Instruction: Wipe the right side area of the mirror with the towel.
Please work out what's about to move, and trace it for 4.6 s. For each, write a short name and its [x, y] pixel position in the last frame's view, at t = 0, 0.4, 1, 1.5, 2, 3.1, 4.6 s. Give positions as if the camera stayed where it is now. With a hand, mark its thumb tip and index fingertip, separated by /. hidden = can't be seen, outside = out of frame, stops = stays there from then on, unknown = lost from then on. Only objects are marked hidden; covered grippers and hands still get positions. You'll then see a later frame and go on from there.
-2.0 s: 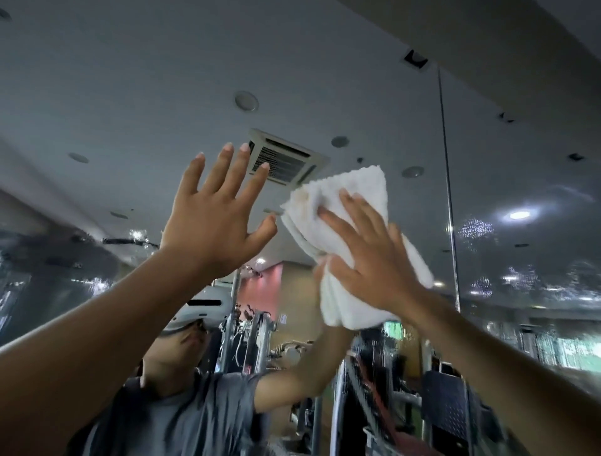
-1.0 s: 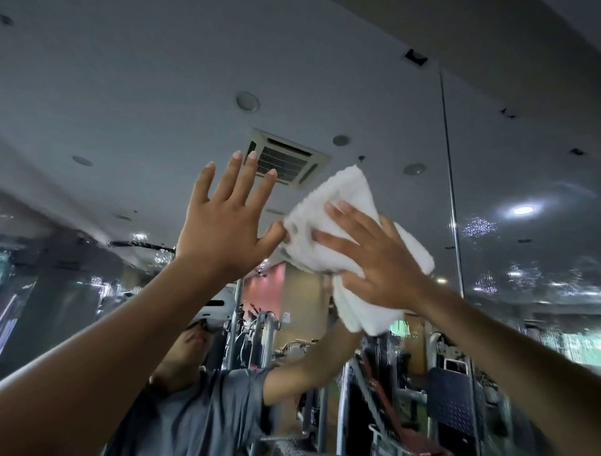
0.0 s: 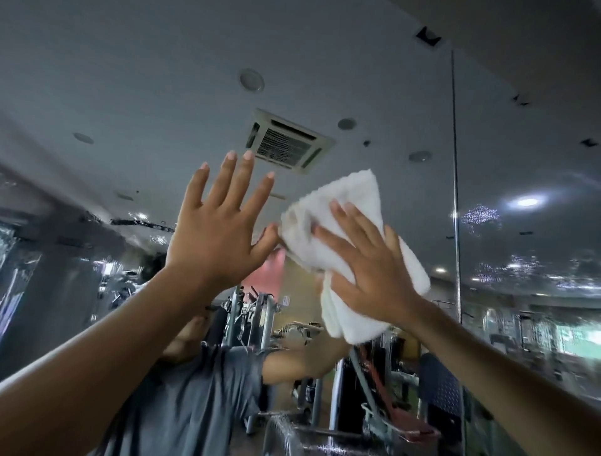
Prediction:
white towel: [355, 254] [343, 237] [356, 284] [368, 293] [366, 303] [377, 295] [366, 326]
left hand: [275, 221]/[264, 171] [278, 245]/[262, 197] [270, 260]/[260, 211] [270, 261]/[261, 208] [274, 274]/[261, 220] [262, 337]/[258, 281] [250, 386]/[234, 314]
right hand: [328, 268]/[316, 221] [311, 235]/[318, 189] [325, 292]/[323, 240] [340, 296]/[343, 248] [334, 310]/[331, 259] [349, 287]/[361, 244] [334, 314]/[362, 270]

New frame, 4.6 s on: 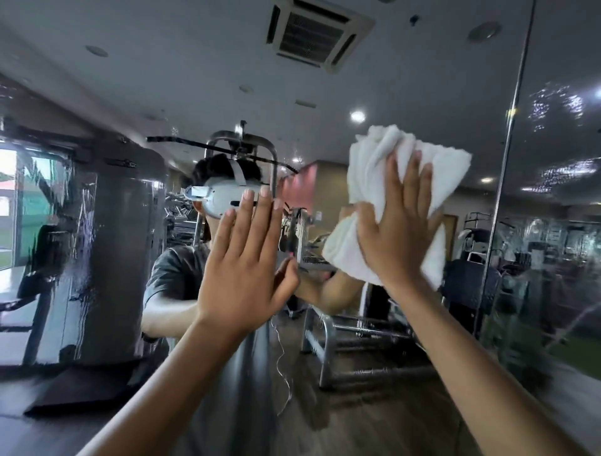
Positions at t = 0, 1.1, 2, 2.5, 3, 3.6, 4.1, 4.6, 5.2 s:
white towel: [396, 207] [365, 307] [376, 308] [367, 329] [368, 343] [343, 397] [343, 409] [341, 391] [336, 403]
left hand: [291, 253]/[271, 194] [277, 286]/[261, 232] [275, 303]/[258, 253] [261, 337]/[247, 290] [261, 338]/[248, 291] [243, 379]/[229, 335] [240, 392]/[227, 351] stops
right hand: [366, 197]/[396, 152] [332, 317]/[345, 267] [345, 303]/[373, 265] [336, 325]/[366, 287] [337, 336]/[367, 301] [308, 409]/[328, 362] [308, 421]/[326, 375] [302, 405]/[320, 359] [310, 425]/[309, 375]

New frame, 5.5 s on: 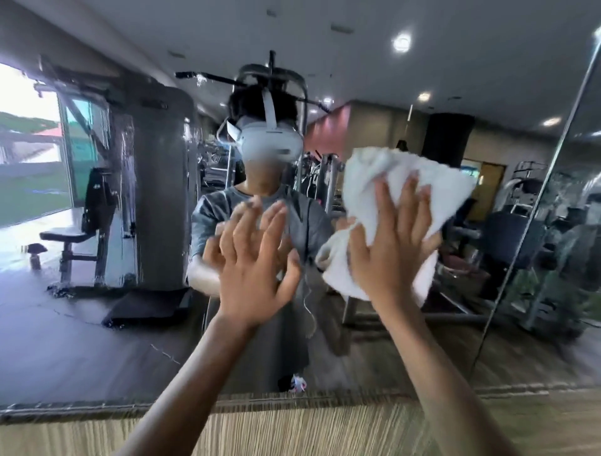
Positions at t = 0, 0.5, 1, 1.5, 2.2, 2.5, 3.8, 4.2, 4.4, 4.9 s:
white towel: [393, 223] [421, 190] [447, 126] [453, 60] [416, 30] outside outside outside outside outside
left hand: [290, 249]/[278, 206] [288, 225]/[279, 180] [311, 135]/[293, 93] [307, 110]/[301, 51] outside outside outside outside outside outside
right hand: [358, 222]/[382, 179] [388, 182]/[418, 140] [415, 112]/[449, 63] [418, 48]/outside [370, 40]/outside outside outside outside outside outside

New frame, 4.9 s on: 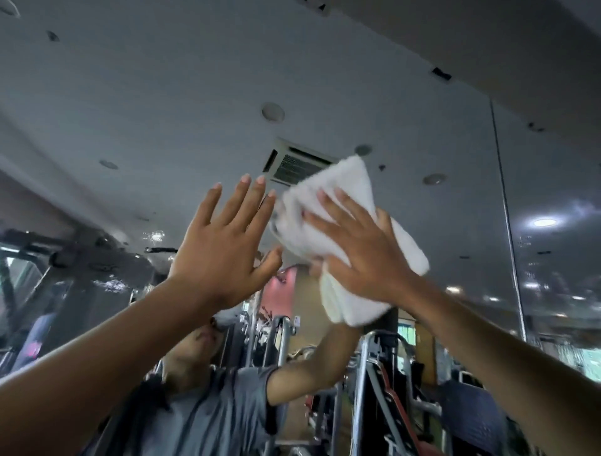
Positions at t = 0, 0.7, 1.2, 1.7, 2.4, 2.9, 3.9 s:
white towel: [350, 239] [376, 268] [358, 327] [328, 406] [389, 442] outside outside
left hand: [280, 244]/[265, 192] [260, 277]/[252, 221] [233, 319]/[231, 256] [209, 387]/[208, 315] [173, 444]/[169, 362] outside/[164, 388] outside
right hand: [322, 256]/[305, 210] [364, 278]/[348, 231] [337, 328]/[336, 280] [304, 426]/[296, 367] [370, 436]/[386, 382] outside outside

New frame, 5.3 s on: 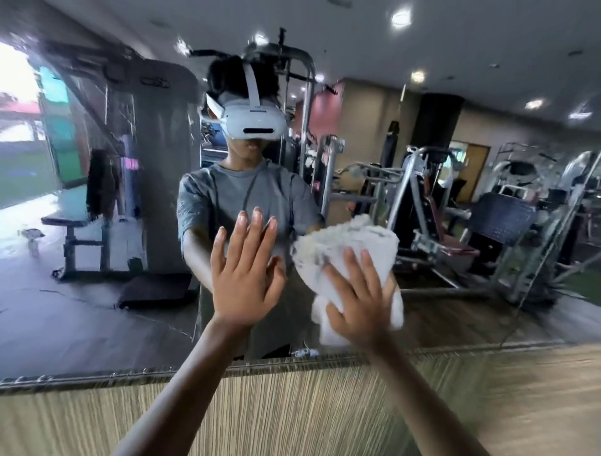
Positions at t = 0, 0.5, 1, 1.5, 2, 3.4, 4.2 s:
white towel: [351, 277] [379, 218] [393, 182] [391, 87] [412, 7] outside outside
left hand: [274, 254]/[266, 216] [294, 164]/[282, 109] [287, 162]/[283, 115] [289, 6]/outside [288, 7]/outside outside outside
right hand: [330, 295]/[328, 257] [358, 238]/[350, 195] [371, 203]/[359, 159] [372, 123]/[343, 75] [394, 55]/[358, 6] outside outside

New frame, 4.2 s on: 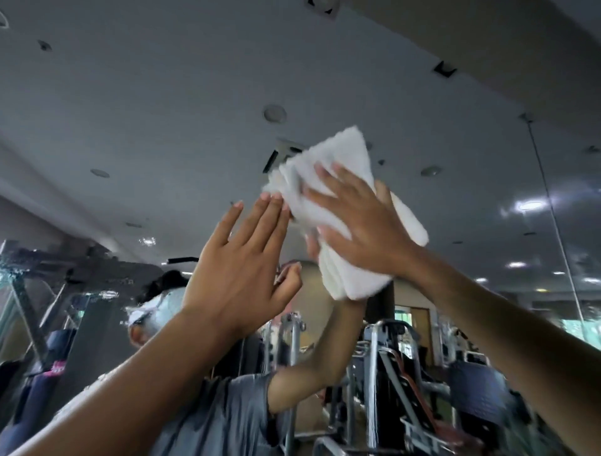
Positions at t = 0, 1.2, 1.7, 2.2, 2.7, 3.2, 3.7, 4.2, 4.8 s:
white towel: [346, 212] [376, 389] [367, 409] outside outside outside outside outside outside
left hand: [290, 262]/[274, 208] [270, 375]/[253, 306] [258, 396]/[249, 325] [251, 416]/[242, 340] [251, 427]/[240, 348] outside outside outside outside
right hand: [320, 224]/[304, 183] [348, 417]/[326, 369] [338, 439]/[317, 381] outside/[301, 447] outside/[352, 412] outside/[381, 452] outside outside outside

